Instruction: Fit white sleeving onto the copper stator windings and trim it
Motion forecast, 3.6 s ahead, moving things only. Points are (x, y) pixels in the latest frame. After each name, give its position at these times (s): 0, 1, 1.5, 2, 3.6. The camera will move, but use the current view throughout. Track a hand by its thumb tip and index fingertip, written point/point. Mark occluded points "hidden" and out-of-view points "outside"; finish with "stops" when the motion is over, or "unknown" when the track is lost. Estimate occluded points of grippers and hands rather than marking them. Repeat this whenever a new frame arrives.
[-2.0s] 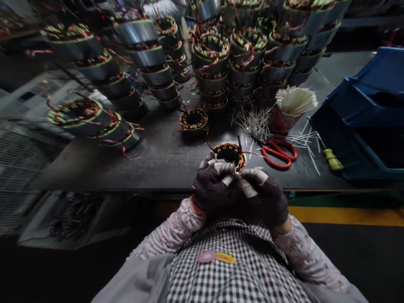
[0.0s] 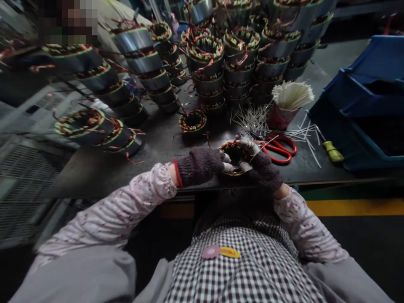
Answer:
left hand: (224, 167)/(234, 170) (239, 168)/(242, 164) (237, 166)/(239, 162) (234, 164)/(234, 159) (238, 169)/(242, 166)
right hand: (239, 161)/(235, 143) (308, 98)/(307, 103) unknown

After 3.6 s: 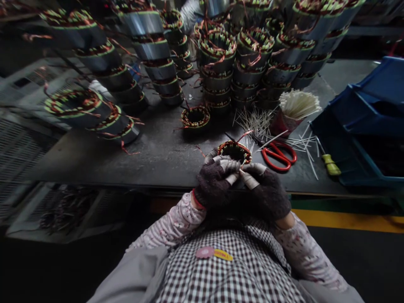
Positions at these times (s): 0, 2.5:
left hand: (237, 173)/(241, 170) (229, 162)/(232, 157)

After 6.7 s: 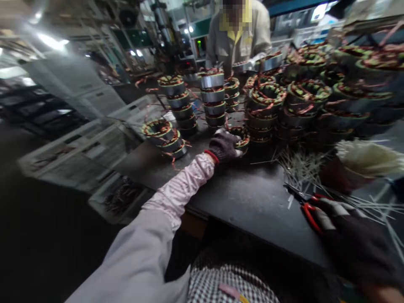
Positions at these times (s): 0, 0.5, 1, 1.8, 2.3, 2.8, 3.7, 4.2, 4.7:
copper-wound stator ring: (158, 130) (184, 152) (209, 173) (262, 194) stops
red-handled scissors: (309, 207) (310, 207) (309, 206) (322, 211) stops
thin white sleeving strip: hidden hidden hidden hidden hidden (288, 230) (275, 207) (276, 210) (275, 207)
right hand: (313, 208)/(311, 202) (314, 209)/(309, 199) (314, 206)/(312, 197) (366, 191)/(362, 191) outside/(395, 168) (324, 277)/(317, 263) (278, 216)/(275, 212) (280, 213)/(277, 209) (276, 214)/(272, 210)

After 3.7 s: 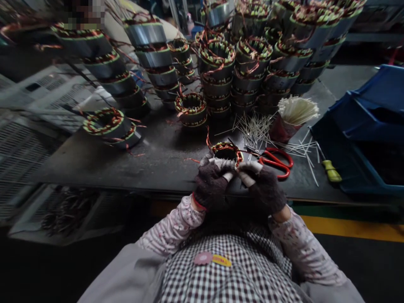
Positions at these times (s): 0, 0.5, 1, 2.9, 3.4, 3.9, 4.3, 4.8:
thin white sleeving strip: (236, 167) (237, 170) (237, 168) (267, 149) (269, 153) stops
thin white sleeving strip: hidden hidden hidden hidden (243, 196) (242, 196) (239, 192) (251, 199)

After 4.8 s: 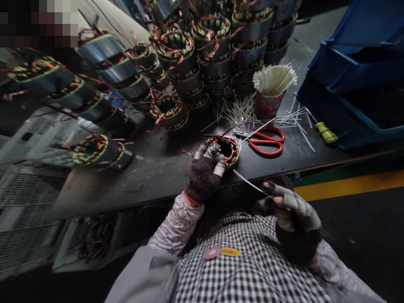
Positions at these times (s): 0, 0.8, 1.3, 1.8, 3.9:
thin white sleeving strip: (258, 130) (258, 129) (251, 133) (252, 133) (227, 112)
thin white sleeving strip: (249, 182) (232, 167) (228, 163) (225, 161) (238, 173)
left hand: (222, 160)/(222, 153) (225, 162)/(225, 162) (225, 163)/(227, 164) (225, 164)/(229, 163) (222, 154)/(226, 146)
right hand: (267, 204)/(255, 193) (236, 168)/(235, 165) (232, 166)/(230, 165) (227, 167)/(220, 170) (254, 199)/(253, 190)

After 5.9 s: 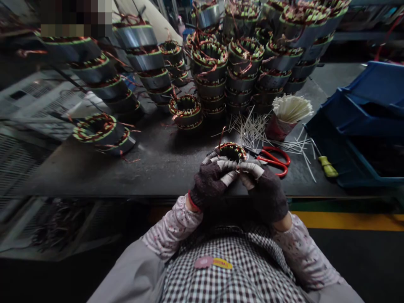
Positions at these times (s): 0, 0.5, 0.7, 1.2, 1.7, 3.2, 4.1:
copper-wound stator ring: (230, 157) (230, 158) (234, 160) (232, 161) (232, 159) (231, 160) (180, 93)
red-handled scissors: (270, 159) (270, 159) (270, 159) (265, 161) (277, 176) (266, 180) (255, 158)
thin white sleeving strip: (239, 169) (238, 174) (242, 177) hidden hidden hidden hidden
left hand: (234, 171)/(237, 167) (234, 173)/(235, 168) (236, 176)/(237, 175) (236, 172)/(236, 167) (230, 174)/(222, 159) (228, 176)/(220, 158) (196, 117)/(183, 104)
right hand: (239, 171)/(234, 168) (244, 181)/(243, 180) (244, 165)/(243, 168) (269, 161)/(270, 156) (270, 182)/(270, 172) (264, 192)/(263, 176) (255, 159)/(257, 153)

